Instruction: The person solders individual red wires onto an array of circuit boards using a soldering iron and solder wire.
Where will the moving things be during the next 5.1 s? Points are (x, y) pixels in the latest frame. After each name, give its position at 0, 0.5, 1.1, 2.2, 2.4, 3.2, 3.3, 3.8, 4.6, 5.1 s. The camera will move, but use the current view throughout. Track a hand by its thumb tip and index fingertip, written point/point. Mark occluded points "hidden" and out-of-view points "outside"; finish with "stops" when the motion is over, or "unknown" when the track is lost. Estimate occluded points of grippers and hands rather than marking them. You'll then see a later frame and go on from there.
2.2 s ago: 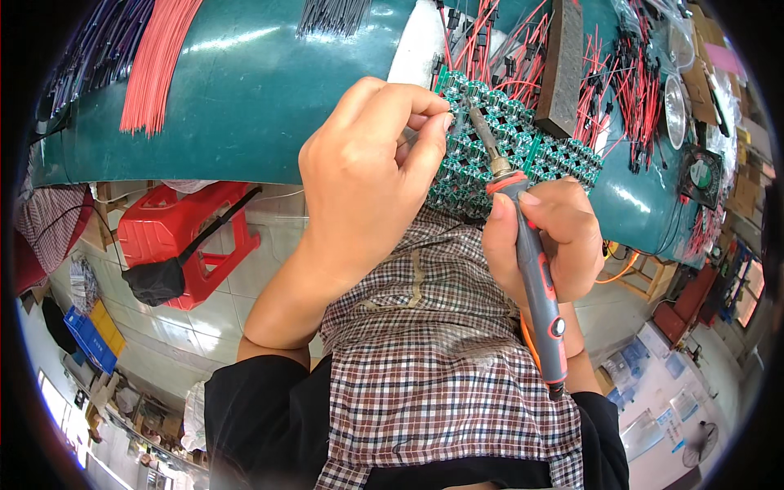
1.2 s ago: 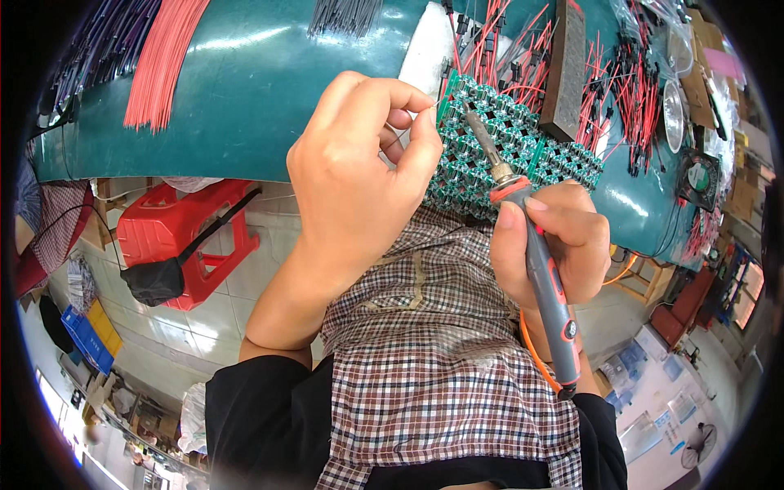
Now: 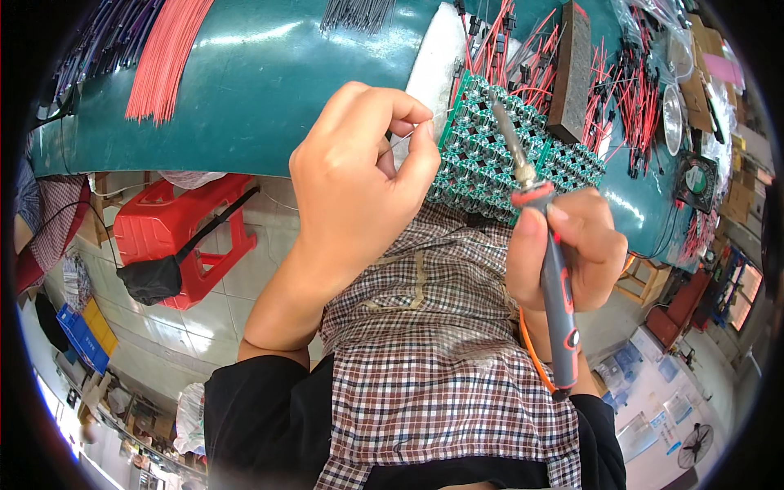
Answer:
grey and red soldering iron: (549, 245) (526, 258) (512, 250) (530, 259) (521, 260) (551, 274) (554, 274) (544, 263) (563, 271) (543, 260)
thin silver solder wire: (434, 119) (438, 125) (444, 121) (464, 133) (458, 135) (459, 145) (466, 144) (468, 142) (460, 149) (454, 134)
left hand: (422, 128)/(417, 123) (421, 134)/(419, 127) (425, 131)/(423, 123) (447, 139)/(442, 136) (441, 141)/(440, 137) (440, 153)/(442, 145) (446, 151)/(449, 144) (449, 150)/(452, 143) (443, 154)/(444, 149) (435, 142)/(438, 134)
right hand: (505, 209)/(555, 216) (487, 214)/(528, 223) (474, 214)/(512, 214) (494, 218)/(531, 225) (485, 219)/(520, 225) (515, 231)/(553, 241) (522, 228)/(556, 239) (508, 218)/(544, 225) (523, 228)/(562, 236) (501, 217)/(540, 225)

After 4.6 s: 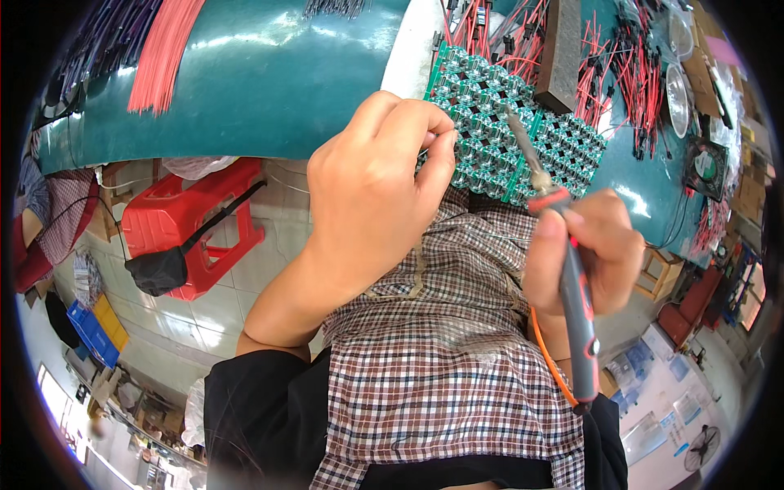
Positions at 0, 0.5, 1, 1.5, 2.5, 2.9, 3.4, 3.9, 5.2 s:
grey and red soldering iron: (567, 255) (546, 243) (515, 238) (574, 260) (554, 249) (549, 248) (543, 247) (568, 259) (552, 264)
thin silver solder wire: (456, 129) (448, 113) (450, 112) (472, 134) (484, 128) (482, 126) (485, 124) (478, 132) (492, 149)
left hand: (439, 135)/(438, 129) (429, 122)/(431, 114) (432, 120)/(433, 112) (452, 139)/(453, 134) (468, 138)/(466, 136) (466, 137)/(462, 137) (469, 134)/(468, 132) (459, 138)/(461, 134) (477, 156)/(477, 154)
right hand: (524, 209)/(565, 216) (500, 197)/(540, 204) (480, 195)/(509, 198) (537, 212)/(573, 228) (512, 207)/(550, 211) (508, 207)/(548, 211) (504, 204)/(542, 209) (531, 217)/(570, 226) (520, 220)/(550, 230)

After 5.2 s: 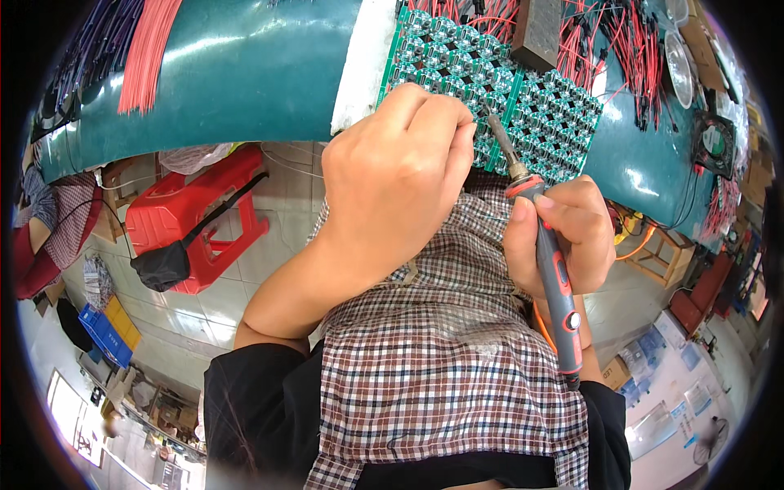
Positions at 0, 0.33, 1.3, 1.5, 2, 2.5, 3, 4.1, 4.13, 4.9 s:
grey and red soldering iron: (546, 243) (547, 245) (539, 244) (527, 244) (531, 243) (527, 245) (507, 236) (502, 235) (499, 235) (523, 244)
thin silver solder wire: (475, 121) (475, 122) (457, 113) (458, 115) (450, 116) (436, 107) (443, 106) (421, 100) (422, 100) (411, 99)
left hand: (460, 130)/(458, 127) (460, 130)/(454, 131) (436, 122)/(437, 117) (437, 122)/(439, 117) (435, 123)/(434, 119) (415, 115)/(412, 111) (421, 114)/(420, 109) (398, 110)/(397, 104) (399, 110)/(398, 104) (398, 109)/(391, 105)
right hand: (510, 196)/(541, 205) (512, 196)/(541, 205) (495, 196)/(532, 202) (487, 198)/(521, 203) (493, 193)/(527, 201) (482, 192)/(515, 200) (467, 190)/(502, 195) (457, 189)/(491, 189) (456, 190)/(490, 189) (483, 192)/(520, 199)

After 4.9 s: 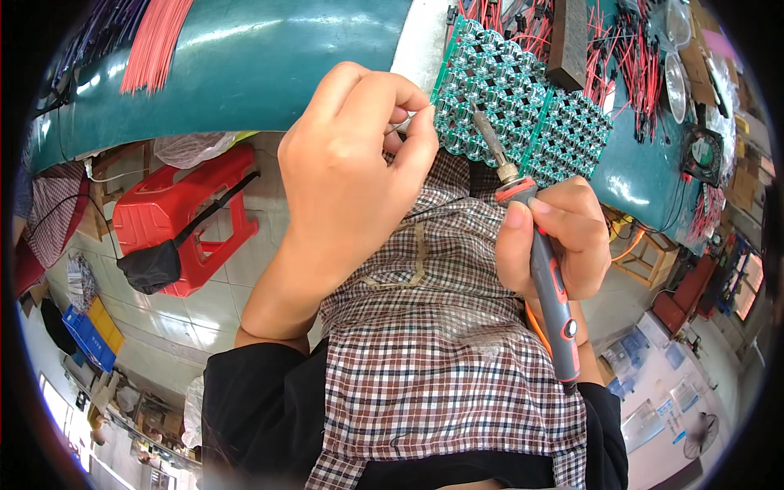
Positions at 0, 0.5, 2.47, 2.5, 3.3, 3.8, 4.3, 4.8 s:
grey and red soldering iron: (539, 247) (524, 233) (500, 255) (506, 256) (520, 258) (502, 254) (533, 271) (536, 261)
thin silver solder wire: (434, 104) (431, 96) (420, 120) (419, 121) (450, 132) (445, 130) (436, 134) (462, 133)
left hand: (419, 112)/(415, 108) (416, 106)/(408, 100) (406, 129)/(402, 124) (406, 129)/(401, 125) (432, 137)/(423, 135) (432, 139)/(423, 136) (419, 141)/(415, 139) (444, 139)/(442, 136)
right hand: (500, 198)/(539, 206) (472, 188)/(514, 189) (456, 213)/(489, 211) (462, 216)/(499, 215) (478, 213)/(517, 221) (463, 211)/(497, 212) (497, 222)/(530, 235) (500, 214)/(534, 225)

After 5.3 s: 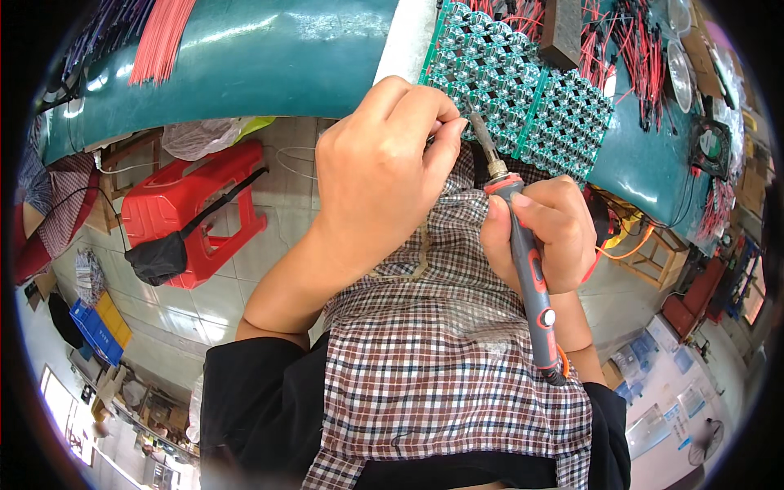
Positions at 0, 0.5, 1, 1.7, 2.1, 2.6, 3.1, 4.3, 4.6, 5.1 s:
grey and red soldering iron: (522, 241) (556, 258) (549, 248) (567, 256) (567, 255) (549, 251) (544, 249) (531, 246) (554, 271) (550, 271)
thin silver solder wire: (466, 118) (474, 127) (478, 124) (473, 133) (493, 132) (490, 130) (494, 133) (474, 122) (458, 134) (486, 148)
left hand: (448, 122)/(442, 119) (454, 133)/(452, 131) (466, 135)/(460, 134) (457, 137)/(455, 134) (475, 141)/(472, 139) (473, 136)/(472, 133) (476, 137)/(476, 134) (460, 131)/(457, 130) (443, 141)/(443, 137) (468, 157)/(467, 156)
right hand: (483, 197)/(518, 200) (522, 212)/(556, 223) (513, 201)/(547, 208) (529, 217)/(566, 226) (537, 210)/(566, 220) (516, 206)/(549, 213) (507, 202)/(543, 208) (497, 204)/(526, 206) (521, 235)/(558, 238) (519, 231)/(551, 237)

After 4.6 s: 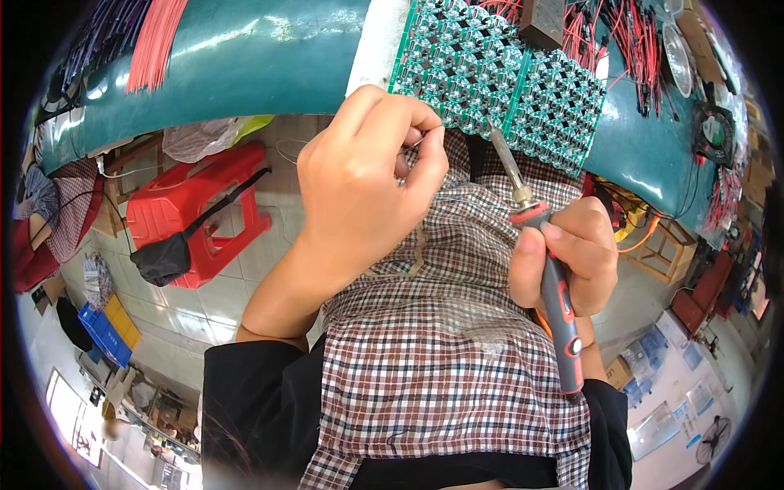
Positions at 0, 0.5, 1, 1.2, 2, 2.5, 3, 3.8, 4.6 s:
grey and red soldering iron: (548, 263) (545, 264) (528, 258) (529, 250) (531, 249) (519, 250) (527, 261) (507, 249) (517, 248)
thin silver solder wire: (443, 125) (475, 138) (476, 139) (469, 134) (453, 122) (462, 127) (438, 122) (453, 121) (431, 115)
left hand: (429, 132)/(428, 129) (457, 149)/(455, 147) (462, 147)/(456, 143) (453, 141)/(452, 138) (439, 134)/(436, 132) (448, 134)/(444, 131) (427, 139)/(423, 136) (438, 128)/(431, 123) (416, 126)/(411, 123)
right hand: (514, 226)/(550, 228) (513, 223)/(544, 228) (494, 218)/(525, 223) (497, 213)/(527, 219) (490, 205)/(525, 212) (480, 206)/(513, 211) (491, 220)/(524, 225) (470, 207)/(503, 210) (475, 206)/(511, 209)

